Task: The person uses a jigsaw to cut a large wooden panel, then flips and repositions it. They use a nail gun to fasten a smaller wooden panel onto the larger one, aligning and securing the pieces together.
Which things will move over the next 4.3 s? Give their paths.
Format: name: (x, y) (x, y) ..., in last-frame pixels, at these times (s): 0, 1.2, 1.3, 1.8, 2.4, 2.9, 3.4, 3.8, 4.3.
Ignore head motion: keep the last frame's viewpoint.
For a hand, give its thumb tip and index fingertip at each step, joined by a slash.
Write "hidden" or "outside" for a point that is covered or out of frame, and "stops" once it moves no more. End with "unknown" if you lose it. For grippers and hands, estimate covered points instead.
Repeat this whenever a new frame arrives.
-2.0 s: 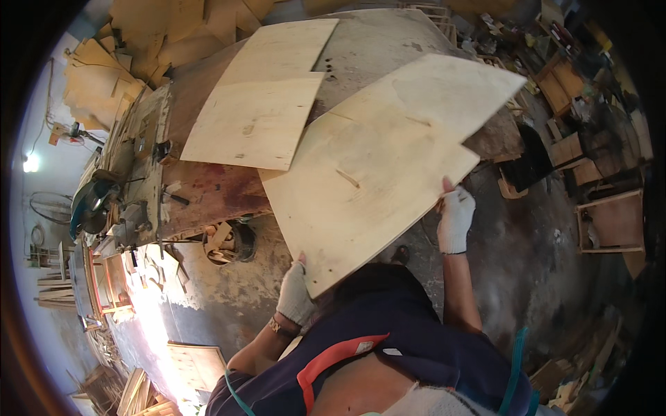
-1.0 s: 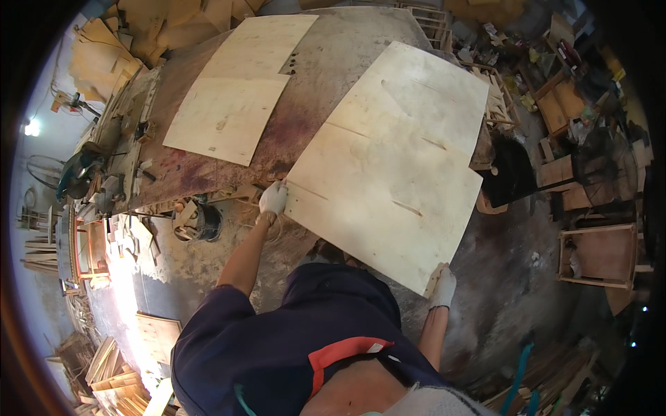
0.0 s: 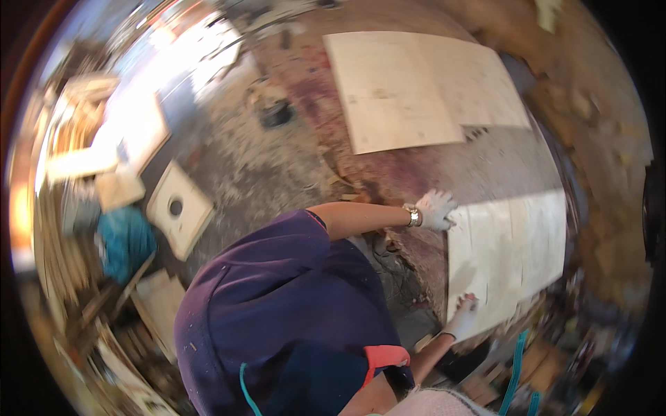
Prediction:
pale notched plywood panel: (505, 260) (524, 253) stops
green nail gun: hidden (308, 105) (308, 105) (308, 105) (314, 132) (274, 122) (159, 144) (154, 159) (188, 123)
left hand: (450, 225)/(452, 203) (246, 315)/(249, 319) (225, 304)/(230, 308) (186, 231)/(188, 233) (183, 230)/(183, 237) (182, 148)/(187, 150) (174, 146)/(181, 144) (168, 163)/(170, 165) (204, 126)/(205, 129)
right hand: (468, 298)/(469, 295) (264, 239)/(274, 232) (251, 227)/(261, 217) (293, 122)/(300, 127) (319, 125)/(325, 132) (277, 122)/(278, 124) (175, 146)/(172, 145) (172, 172)/(173, 171) (260, 101)/(260, 106)

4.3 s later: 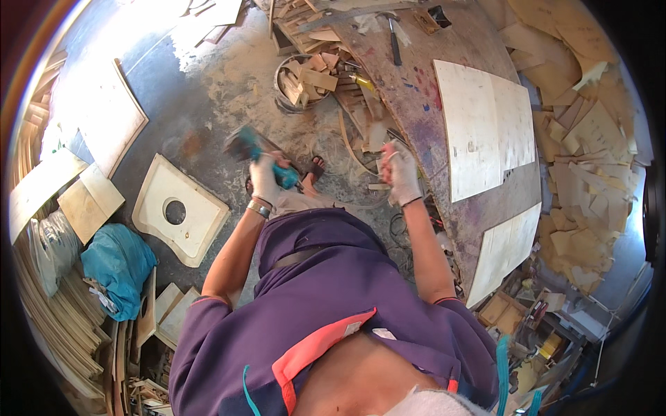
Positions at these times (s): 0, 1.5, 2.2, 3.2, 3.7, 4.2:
green nail gun: (260, 156) hidden (383, 129) (383, 129) hidden hidden
yellow nail gun: (364, 82) hidden hidden (202, 262) (56, 246) hidden
left hand: (274, 153)/(276, 157) (384, 132)/(382, 133) (367, 100)/(365, 88) (211, 251)/(216, 256) (62, 234)/(67, 231) unknown
right hand: (386, 148)/(382, 151) (418, 138)/(420, 148) (428, 137)/(432, 149) (321, 115)/(318, 112) (89, 179)/(70, 168) unknown

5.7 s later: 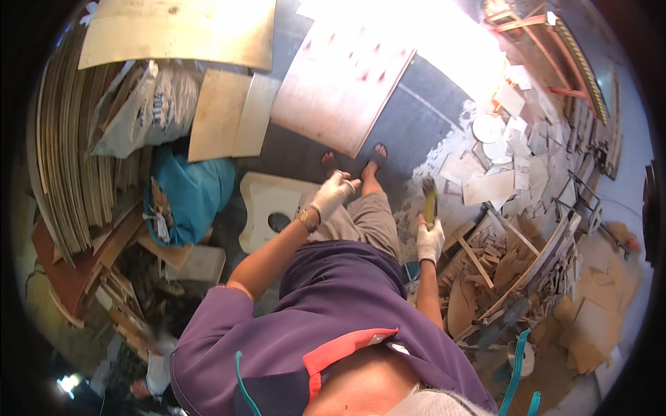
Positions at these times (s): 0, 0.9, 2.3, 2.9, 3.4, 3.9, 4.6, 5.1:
yellow nail gun: (430, 205) hidden hidden hidden hidden hidden hidden (281, 246)
brown plywood panel: (343, 83) (343, 83) (340, 109) (354, 74) (303, 41) (296, 28) (294, 35) (330, 39)
left hand: (354, 182)/(353, 177) (312, 143)/(312, 154) (373, 134)/(362, 114) (361, 141)/(353, 112) (274, 107)/(265, 93) (269, 95)/(260, 84) (276, 43)/(271, 47) (276, 58)/(268, 55)
right hand: (421, 217)/(430, 219) (363, 179)/(368, 175) (360, 185)/(365, 181) (366, 169)/(370, 167) (399, 178)/(402, 178) (404, 211)/(407, 214) (282, 249)/(282, 255) (265, 244)/(262, 251)

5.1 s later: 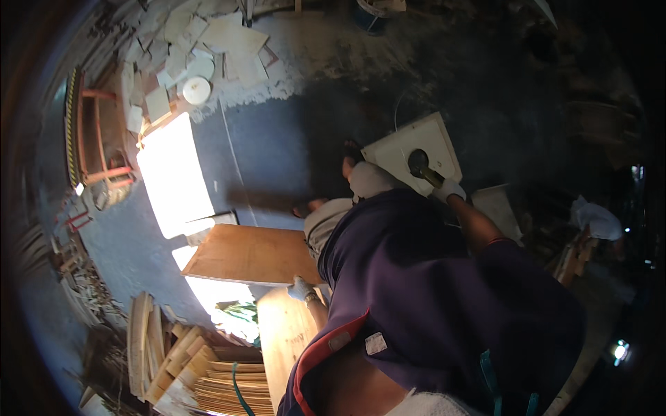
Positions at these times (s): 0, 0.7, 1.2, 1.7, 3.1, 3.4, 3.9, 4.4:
yellow nail gun: (429, 174) (442, 151) (461, 146) (480, 149) hidden hidden (504, 146) (502, 119)
brown plywood panel: (255, 255) (286, 108) (352, 53) (359, 40) (356, 26) (359, 37) (359, 41) (420, 28)
brown plywood panel: hidden hidden hidden hidden (346, 25) (344, 31) (347, 26) (390, 1)
left hand: (294, 277)/(296, 282) (291, 176)/(281, 179) (327, 77)/(315, 80) (327, 40)/(323, 40) (348, 35)/(351, 19) (351, 39)/(348, 32) (336, 41)/(334, 41) (383, 24)/(378, 23)
right hand: (434, 191)/(442, 187) (436, 164)/(441, 171) (457, 160)/(454, 166) (471, 165)/(468, 174) (490, 163)/(489, 176) (484, 164)/(482, 178) (498, 160)/(499, 173) (494, 128)/(493, 137)

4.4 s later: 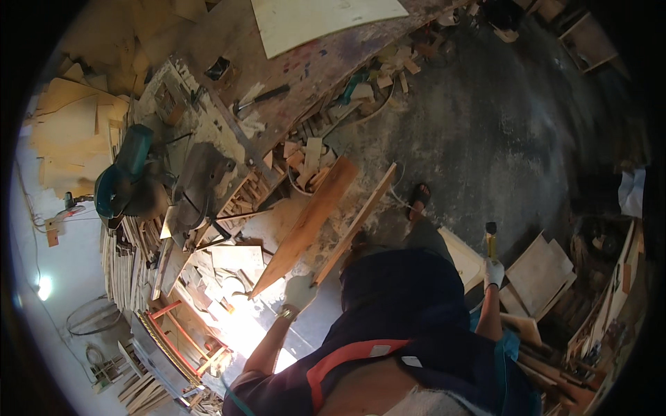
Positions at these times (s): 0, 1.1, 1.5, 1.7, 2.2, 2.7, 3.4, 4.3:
pale stepped plywood panel: (323, 19) (323, 19) (323, 19) (323, 19) (323, 19) (323, 19) outside outside
yellow nail gun: (491, 244) (503, 117) (505, 56) (490, 21) outside stops
brown plywood panel: (354, 227) outside (299, 23) (295, 32) (301, 39) (351, 20) (369, 20) (350, 1)
left hand: (314, 282)/(311, 278) outside (191, 17)/(192, 33) (191, 37)/(192, 55) (222, 36)/(242, 64) outside/(462, 18) outside/(554, 7) outside
right hand: (486, 258)/(489, 261) (501, 133)/(502, 136) (501, 70)/(502, 77) (487, 30)/(489, 38) outside (384, 20)/(375, 11) (358, 32)/(342, 20) (381, 9)/(381, 24)

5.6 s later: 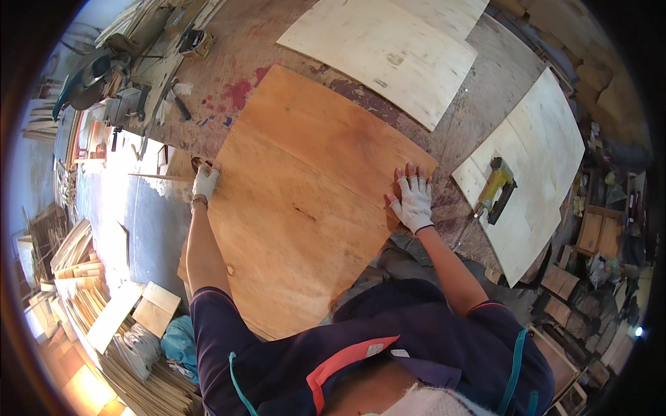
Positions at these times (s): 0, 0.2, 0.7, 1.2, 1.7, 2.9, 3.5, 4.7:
brown plywood panel: (297, 203) (303, 200) (293, 183) (298, 181) (292, 181) (287, 185) (288, 181) (297, 165)
left hand: (217, 169)/(207, 170) (222, 177)/(199, 179) (276, 303)/(283, 301) (268, 301)/(271, 290) (265, 306)/(269, 296) (264, 310)/(270, 296) (266, 301)/(272, 299) (393, 148)/(392, 106)
right hand: (391, 195)/(399, 169) (388, 187)/(398, 160) (383, 165)/(393, 140) (416, 147)/(425, 140) (411, 142)/(418, 136) (411, 143)/(416, 141) (412, 142)/(416, 142) (482, 187)/(500, 180)

